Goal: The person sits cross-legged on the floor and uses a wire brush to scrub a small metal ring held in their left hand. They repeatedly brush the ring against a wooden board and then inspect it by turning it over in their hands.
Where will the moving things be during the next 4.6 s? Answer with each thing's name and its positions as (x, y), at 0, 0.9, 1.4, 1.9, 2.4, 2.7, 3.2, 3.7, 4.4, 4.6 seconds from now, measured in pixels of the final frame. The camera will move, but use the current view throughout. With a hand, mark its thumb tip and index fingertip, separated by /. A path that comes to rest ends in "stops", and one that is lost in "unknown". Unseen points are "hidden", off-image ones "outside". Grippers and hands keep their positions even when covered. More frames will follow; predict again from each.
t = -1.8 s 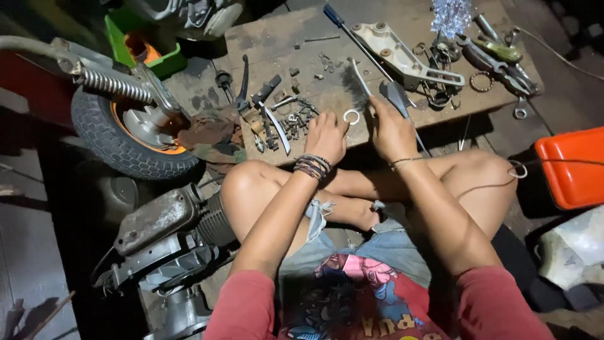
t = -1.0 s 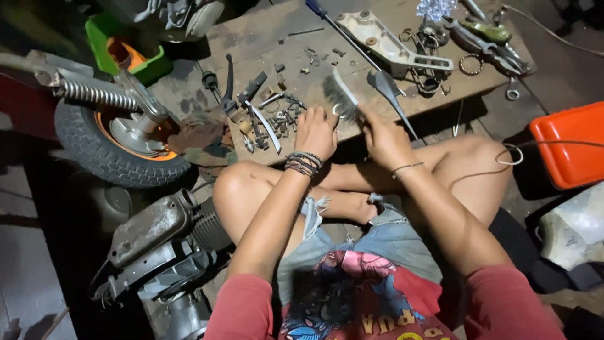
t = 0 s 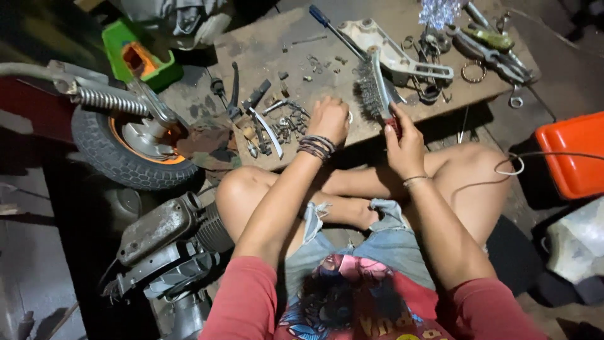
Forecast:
wire brush with red handle: (377, 89) (375, 93) (369, 94) (367, 98) (374, 95) (356, 100) (356, 86) (353, 99) (367, 96) (354, 113)
left hand: (347, 120)/(343, 114) (343, 115)/(337, 117) (340, 123)/(339, 113) (341, 122)/(338, 116) (334, 127)/(332, 120) stops
right hand: (390, 129)/(392, 104) (385, 132)/(388, 107) (381, 133)/(383, 110) (379, 136)/(380, 113) (386, 135)/(388, 110) (372, 137)/(370, 125) (377, 130)/(368, 103) (381, 138)/(369, 118) (392, 140)/(381, 111) (383, 156)/(368, 129)

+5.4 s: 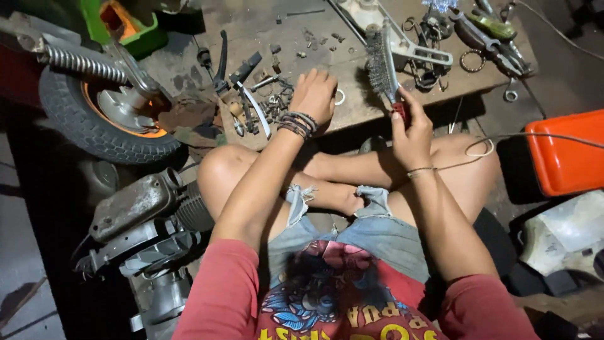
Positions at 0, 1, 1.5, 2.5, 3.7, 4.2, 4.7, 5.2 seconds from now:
wire brush with red handle: (385, 66) (388, 63) (387, 66) (352, 68) (363, 64) (345, 66) (348, 63) (357, 61)
small metal ring: (339, 96) (332, 82) (336, 81) (337, 94) (335, 95) (336, 94) stops
left hand: (331, 98)/(331, 87) (319, 88)/(318, 75) (330, 92)/(332, 73) (334, 108)/(337, 97) (334, 111)/(333, 102) (334, 110)/(336, 97) (333, 116)/(335, 101) (335, 115)/(332, 105)
right hand: (397, 115)/(400, 87) (398, 112)/(402, 86) (400, 112)/(402, 87) (373, 116)/(361, 87) (379, 112)/(371, 82) (363, 108)/(357, 80) (366, 111)/(358, 82) (374, 110)/(366, 79)

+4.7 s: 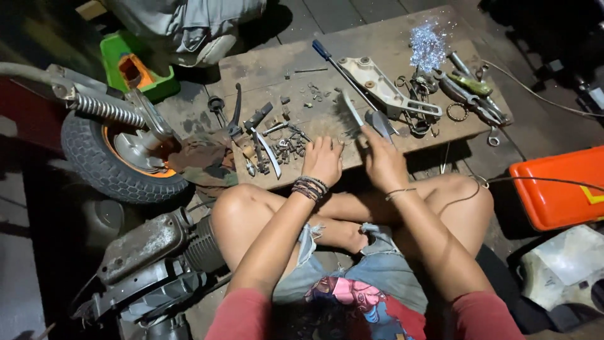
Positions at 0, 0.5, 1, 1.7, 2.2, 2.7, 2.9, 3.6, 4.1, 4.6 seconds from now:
wire brush with red handle: (353, 113) (361, 111) (359, 116) (352, 110) (351, 108) (375, 115) (379, 117) (360, 112) (355, 111) (362, 100)
right hand: (371, 154)/(362, 129) (378, 153)/(370, 127) (377, 153)/(375, 128) (365, 131)/(374, 131) (366, 127)/(371, 123) (388, 136)/(394, 134) (384, 142)/(391, 121) (373, 149)/(365, 121) (368, 154)/(363, 122) (373, 137)/(368, 109)

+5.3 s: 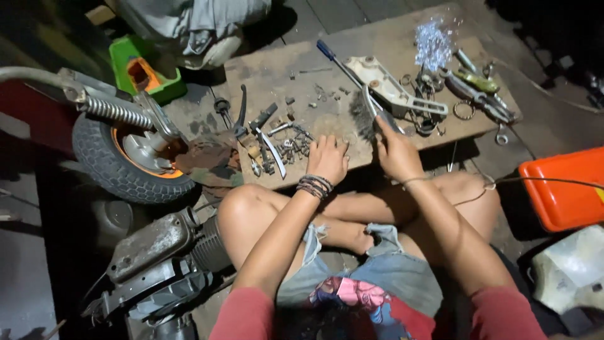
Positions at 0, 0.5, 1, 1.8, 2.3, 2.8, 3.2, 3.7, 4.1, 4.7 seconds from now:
wire brush with red handle: (368, 111) (376, 115) (394, 111) (371, 109) (370, 116) (362, 113) (370, 114) (362, 115) (365, 120) (379, 119)
small metal ring: (348, 139) (355, 136) (363, 133) (357, 136) (354, 136) (354, 136) (355, 135) (354, 135) (354, 138) (359, 136)
left hand: (347, 158)/(344, 147) (353, 144)/(350, 137) (353, 146)/(348, 140) (352, 152)/(347, 149) (352, 152)/(346, 148) (351, 153)/(346, 146) (350, 152)/(347, 144) (349, 151)/(349, 140) (349, 153)/(346, 144) (355, 148)/(352, 141)
right hand: (381, 148)/(378, 118) (385, 151)/(386, 123) (400, 145)/(405, 118) (384, 145)/(378, 116) (385, 152)/(378, 124) (376, 151)/(369, 121) (383, 149)/(377, 122) (375, 151)/(368, 124) (382, 150)/(374, 125) (391, 154)/(389, 125)

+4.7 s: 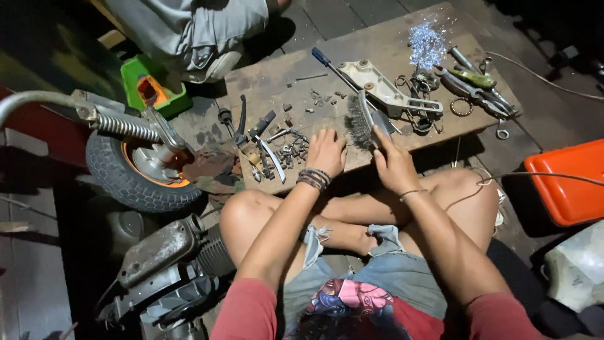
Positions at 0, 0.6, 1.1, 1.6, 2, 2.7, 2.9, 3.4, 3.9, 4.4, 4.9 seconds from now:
wire brush with red handle: (364, 121) (378, 115) (380, 118) (355, 106) (339, 117) (349, 119) (350, 111) (356, 112) (352, 120) (367, 115) (372, 115)
left hand: (345, 151)/(342, 144) (353, 140)/(344, 130) (340, 146)/(335, 139) (337, 153)/(338, 143) (337, 152)/(337, 145) (335, 151)/(337, 140) (335, 150)/(337, 139) (335, 149)/(335, 142) (335, 149)/(332, 145) (338, 149)/(335, 143) (344, 142)/(340, 129)
right hand: (379, 155)/(375, 127) (385, 151)/(389, 124) (384, 151)/(388, 124) (368, 143)/(361, 116) (361, 151)/(351, 125) (371, 146)/(364, 120) (367, 144)/(359, 118) (371, 144)/(365, 120) (372, 150)/(364, 126) (382, 147)/(379, 118) (385, 149)/(385, 122)

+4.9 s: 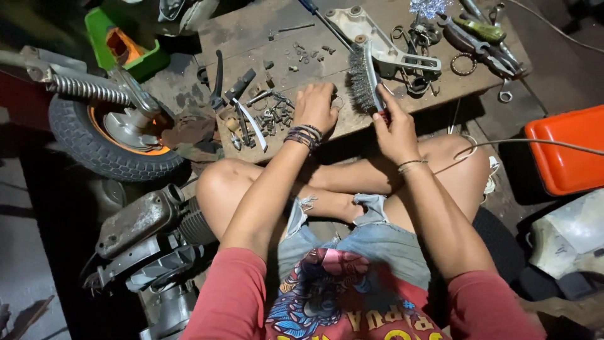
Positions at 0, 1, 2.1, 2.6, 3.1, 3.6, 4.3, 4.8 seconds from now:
wire brush with red handle: (366, 77) (337, 81) (345, 76) (346, 80) (341, 78) (352, 68) (355, 72) (361, 84)
small metal ring: (337, 103) (331, 111) (332, 109) (332, 109) (331, 107) (334, 107) (332, 106) (336, 116)
left hand: (335, 108)/(331, 93) (326, 122)/(323, 117) (323, 124)/(324, 119) (325, 124)/(323, 118) (325, 123)/(324, 115) (325, 124)/(326, 115) (323, 124)/(323, 116) (332, 120)/(330, 114)
right hand: (378, 118)/(380, 86) (357, 119)/(349, 91) (362, 117)/(355, 88) (363, 119)/(357, 93) (355, 120)/(348, 91) (369, 111)/(361, 81) (372, 109)/(367, 78) (369, 123)/(373, 93)

